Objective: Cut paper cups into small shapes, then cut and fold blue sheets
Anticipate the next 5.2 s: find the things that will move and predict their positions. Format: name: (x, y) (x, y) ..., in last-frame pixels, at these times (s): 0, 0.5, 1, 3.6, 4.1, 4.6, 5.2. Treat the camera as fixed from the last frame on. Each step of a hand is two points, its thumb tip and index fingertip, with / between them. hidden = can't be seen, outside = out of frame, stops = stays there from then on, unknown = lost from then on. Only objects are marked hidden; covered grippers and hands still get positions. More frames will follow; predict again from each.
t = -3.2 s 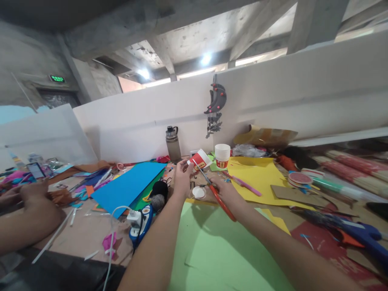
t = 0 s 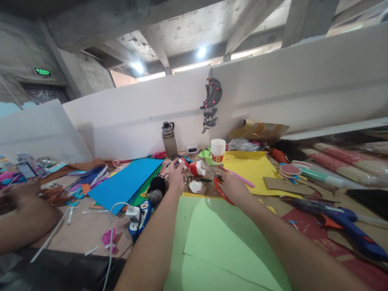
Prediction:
red-handled scissors: (215, 178) (221, 176) (224, 173) (224, 173) (224, 173) (224, 173) hidden
shallow red-and-white paper cup base: (180, 164) (178, 165) (179, 166) (176, 164) (174, 165) (173, 166) (169, 163)
left hand: (184, 161)/(181, 160) (172, 160)/(178, 162) (172, 161)/(177, 163) (168, 161)/(174, 163) (166, 163)/(170, 163) (165, 164)/(169, 164) (161, 161)/(166, 162)
right hand: (218, 180)/(216, 180) (225, 180)/(225, 178) (198, 173)/(198, 173) (191, 176)/(192, 174) (188, 179)/(186, 180) (184, 175)/(182, 173) (182, 165)/(183, 165)

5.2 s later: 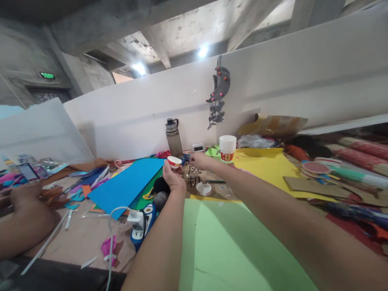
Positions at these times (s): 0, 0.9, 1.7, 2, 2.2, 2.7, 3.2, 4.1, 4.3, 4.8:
red-handled scissors: hidden hidden (233, 175) (231, 167) (230, 162) (219, 171) (218, 171) (216, 169) stops
shallow red-and-white paper cup base: (174, 162) (208, 161) (199, 157) (195, 155) (195, 156) (200, 156) (203, 157) (196, 153) (202, 155) (199, 153)
left hand: (165, 159)/(170, 160) (201, 159)/(203, 151) (197, 158)/(193, 154) (195, 160)/(189, 152) (197, 161)/(189, 151) (206, 164)/(191, 152) (209, 165)/(195, 153) (199, 158)/(191, 149) (204, 160)/(196, 150) (197, 157)/(193, 148)
right hand: (189, 163)/(190, 164) (226, 161)/(223, 164) (244, 183)/(241, 179) unknown

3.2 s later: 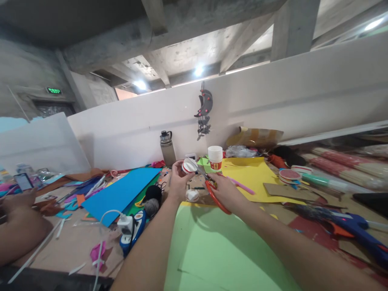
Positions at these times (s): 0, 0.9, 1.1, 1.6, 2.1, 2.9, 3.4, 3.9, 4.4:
left hand: (195, 173)/(183, 162) (185, 167)/(180, 159) (189, 169)/(184, 160) (184, 165)/(182, 158) (185, 166)/(187, 161) (181, 162)/(188, 163) (181, 163)/(185, 162) (182, 162)/(187, 163) (176, 160)/(183, 159)

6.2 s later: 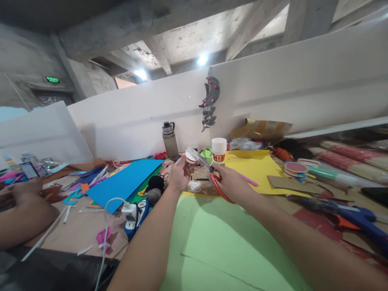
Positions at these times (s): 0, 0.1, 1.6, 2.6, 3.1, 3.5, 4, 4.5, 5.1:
red-handled scissors: (211, 170) (212, 170) (210, 169) (211, 169) (210, 169) (211, 169) (212, 168) (211, 169) (219, 172)
right hand: (212, 174)/(210, 167) (212, 174)/(210, 167) (214, 174)/(210, 168) (214, 173)/(209, 165) (213, 174)/(209, 166) (215, 174)/(210, 168) (213, 173)/(209, 165) (214, 175)/(209, 166) (222, 173)/(221, 169)

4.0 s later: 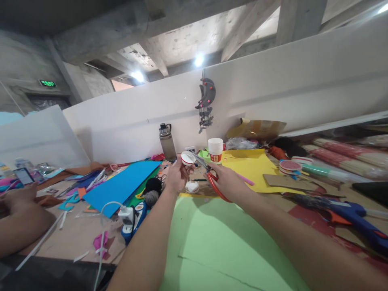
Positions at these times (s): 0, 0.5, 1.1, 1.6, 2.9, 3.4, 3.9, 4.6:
red-handled scissors: (208, 169) (207, 170) (216, 172) (210, 169) (206, 172) (206, 174) (211, 171) (212, 171)
shallow red-and-white paper cup base: (188, 158) (183, 158) (189, 160) (189, 160) (183, 162) (182, 163) (182, 164) (190, 163)
left hand: (180, 153)/(188, 154) (176, 152)/(188, 156) (184, 157)/(186, 156) (182, 155)/(189, 157) (176, 152)/(188, 160) (175, 153)/(185, 163) (177, 154)/(186, 164) (197, 171)/(190, 158)
right hand: (210, 174)/(206, 166) (210, 175)/(205, 167) (218, 173)/(217, 169) (209, 174)/(208, 165) (209, 177)/(205, 168) (209, 178)/(204, 170) (214, 175)/(210, 170) (218, 176)/(215, 169)

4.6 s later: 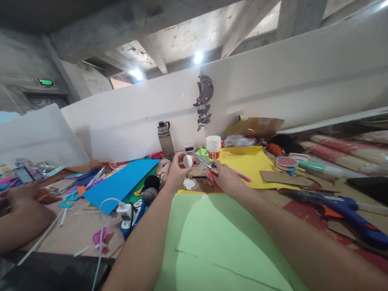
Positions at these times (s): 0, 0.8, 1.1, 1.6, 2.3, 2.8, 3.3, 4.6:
left hand: (194, 169)/(188, 155) (186, 156)/(186, 153) (180, 154)/(185, 153) (179, 153)/(183, 152) (186, 155)/(186, 150) (176, 151)/(188, 150) (180, 152)/(190, 152) (187, 154)/(191, 155)
right hand: (215, 173)/(213, 166) (208, 166)/(208, 162) (211, 172)/(210, 166) (206, 166)/(206, 163) (204, 169)/(203, 161) (204, 172)/(204, 170) (205, 171)/(204, 166) (211, 172)/(208, 162)

